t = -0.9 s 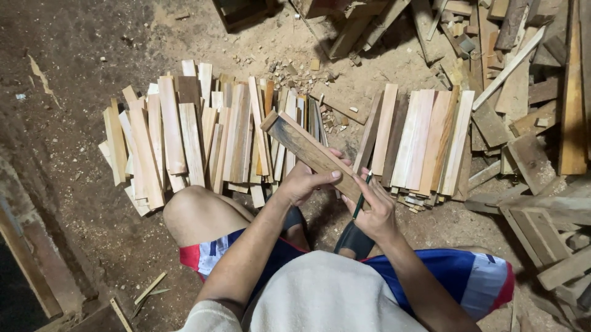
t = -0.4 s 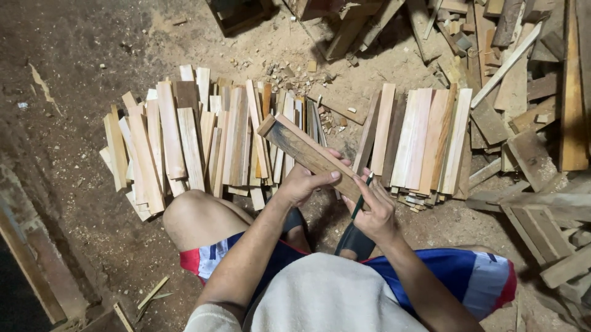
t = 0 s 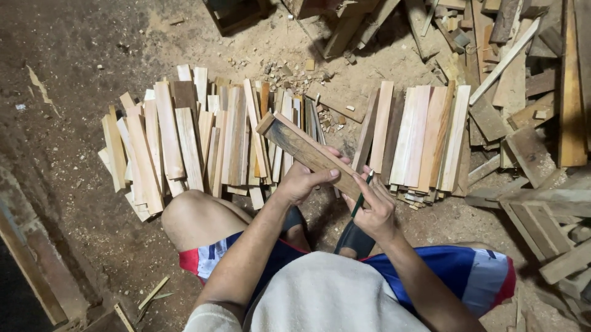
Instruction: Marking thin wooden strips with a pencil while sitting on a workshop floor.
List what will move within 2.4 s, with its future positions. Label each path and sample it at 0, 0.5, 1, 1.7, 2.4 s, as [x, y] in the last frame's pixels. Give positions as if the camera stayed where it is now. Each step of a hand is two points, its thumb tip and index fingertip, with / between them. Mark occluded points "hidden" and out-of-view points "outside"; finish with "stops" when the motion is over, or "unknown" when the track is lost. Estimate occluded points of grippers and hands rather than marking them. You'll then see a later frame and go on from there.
wooden strips held together with a dark-stained template: [312, 158] [315, 153] [324, 161] [296, 146] [316, 158]
green pencil: [361, 196] [376, 198] [362, 160] [372, 168] [359, 163]
left hand: [341, 174]/[339, 151] [339, 168]/[337, 145] [353, 197]/[355, 176] [328, 166]/[326, 143] [348, 194]/[348, 174]
right hand: [343, 191]/[353, 175] [361, 184]/[375, 162] [341, 137]/[323, 137] [350, 156]/[338, 159] [340, 141]/[324, 141]

